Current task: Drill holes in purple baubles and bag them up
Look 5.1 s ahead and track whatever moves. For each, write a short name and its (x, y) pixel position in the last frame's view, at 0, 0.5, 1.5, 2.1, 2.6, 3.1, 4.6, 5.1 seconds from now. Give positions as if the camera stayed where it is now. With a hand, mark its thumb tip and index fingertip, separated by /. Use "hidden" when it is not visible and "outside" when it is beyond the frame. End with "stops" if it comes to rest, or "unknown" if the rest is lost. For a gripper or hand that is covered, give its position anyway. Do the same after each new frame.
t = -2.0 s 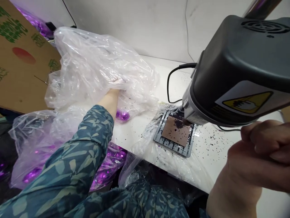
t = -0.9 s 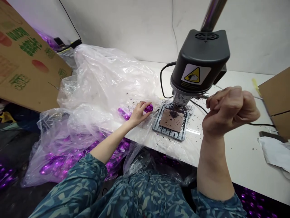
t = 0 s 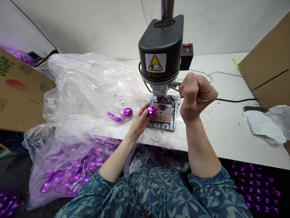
purple bauble: (153, 111) (157, 110) (162, 110) (162, 110) (162, 110) (162, 110) (178, 162) hidden
drill press lever with red knob: (186, 87) (187, 86) (187, 79) (185, 90) (183, 93) (182, 95) hidden hidden
left hand: (149, 109)/(149, 104) (159, 113)/(156, 105) (165, 114)/(159, 106) (165, 115)/(159, 106) (165, 115)/(159, 106) (165, 115)/(159, 107) (175, 160)/(177, 152) (189, 165)/(194, 159)
right hand: (191, 75)/(189, 96) (189, 77)/(188, 97) (196, 53)/(191, 83) (185, 84)/(187, 104) (177, 96)/(182, 109) (178, 98)/(181, 112) unknown

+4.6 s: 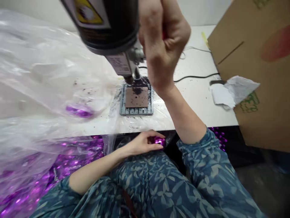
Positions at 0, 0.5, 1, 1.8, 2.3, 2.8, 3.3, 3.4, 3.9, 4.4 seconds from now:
purple bauble: (85, 113) (85, 113) (85, 113) (85, 113) (82, 113) (79, 121) (80, 118) (81, 117) (88, 112) (112, 102)
purple bauble: (72, 110) (72, 110) (72, 110) (72, 110) hidden hidden hidden hidden (75, 104) (80, 102)
drill press lever with red knob: hidden hidden hidden (147, 45) (144, 43) (145, 45) (146, 46) (145, 46) (143, 44) (141, 41)
left hand: (156, 140)/(158, 133) (169, 142)/(173, 135) (81, 107)/(78, 101) (79, 101)/(80, 101) (83, 119)/(82, 119) (81, 122)/(79, 113) (88, 122)/(75, 110) (90, 120)/(75, 106) (100, 116)/(91, 105) (121, 107)/(112, 95)

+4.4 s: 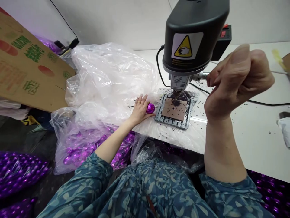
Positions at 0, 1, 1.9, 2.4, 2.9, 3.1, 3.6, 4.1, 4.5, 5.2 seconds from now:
purple bauble: (150, 108) (168, 104) (175, 106) (175, 106) (175, 106) (175, 106) (170, 152) hidden hidden hidden
purple bauble: (131, 103) (146, 103) (146, 103) (146, 103) (146, 103) (146, 103) (146, 103) (145, 104) (165, 105) (176, 105)
drill press lever with red knob: (217, 74) (223, 75) (222, 75) (217, 82) (209, 87) (207, 89) (218, 72) (218, 70) (221, 71) (222, 72)
left hand: (155, 114)/(151, 102) (168, 106)/(167, 98) (177, 112)/(174, 102) (178, 112)/(173, 102) (179, 111)/(174, 102) (179, 111)/(174, 102) (173, 161)/(175, 148) (148, 107)/(145, 100) (162, 103)/(166, 98) (176, 111)/(172, 100)
right hand: (243, 49)/(222, 89) (241, 52)/(226, 84) (241, 54)/(219, 83) (229, 73)/(218, 101) (206, 96)/(208, 111) (207, 93)/(205, 110) (251, 37)/(213, 71) (248, 37)/(224, 79) (248, 38)/(226, 81) (249, 41)/(216, 79)

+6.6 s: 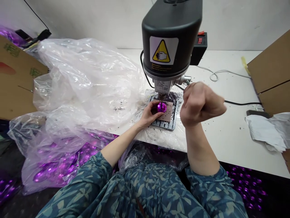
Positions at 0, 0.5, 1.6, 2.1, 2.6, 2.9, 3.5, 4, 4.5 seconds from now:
purple bauble: (162, 108) (143, 120) (130, 119) (131, 119) (125, 118) (127, 108) (133, 90) (133, 159) hidden
drill press lever with red knob: (191, 88) (206, 64) (211, 53) (212, 48) stops
small clear plastic bag: (153, 150) (153, 150) (153, 150) (153, 150) (153, 150) (153, 150) (153, 150) (154, 146) (153, 158)
left hand: (165, 113)/(160, 104) (145, 123)/(146, 116) (136, 121)/(137, 116) (137, 122)/(138, 116) (137, 120)/(138, 115) (133, 107)/(135, 103) (135, 87)/(135, 83) (141, 161)/(146, 151) (152, 148)/(153, 143)
right hand: (198, 85)/(191, 107) outside/(212, 59) outside/(206, 24) (210, 41)/(200, 38) (213, 49)/(205, 34) (215, 67)/(215, 50) (177, 163)/(169, 160) (170, 164)/(172, 164) (173, 176)/(176, 182)

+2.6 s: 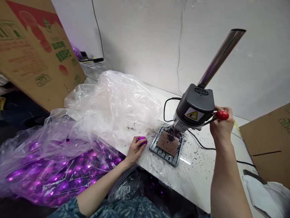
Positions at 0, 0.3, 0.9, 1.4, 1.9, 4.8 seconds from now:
purple bauble: (142, 140) (143, 132) (149, 117) (142, 183) hidden hidden
small clear plastic bag: (147, 179) (147, 179) (147, 179) (152, 177) (156, 185) (148, 174)
left hand: (144, 144)/(147, 140) (144, 131)/(145, 128) (150, 115)/(150, 112) (141, 191)/(146, 181) (146, 181)/(148, 175) (121, 159)/(123, 157)
right hand: (214, 115)/(209, 105) (215, 126)/(215, 116) (173, 208)/(166, 201) (161, 211)/(162, 212) outside (177, 117)/(177, 117)

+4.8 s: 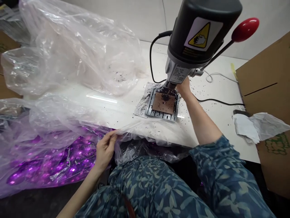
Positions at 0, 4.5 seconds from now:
small clear plastic bag: (150, 138) (190, 167)
left hand: (116, 135)/(119, 132) (138, 120)/(138, 113)
right hand: (170, 71)/(170, 74) (201, 175)/(200, 175)

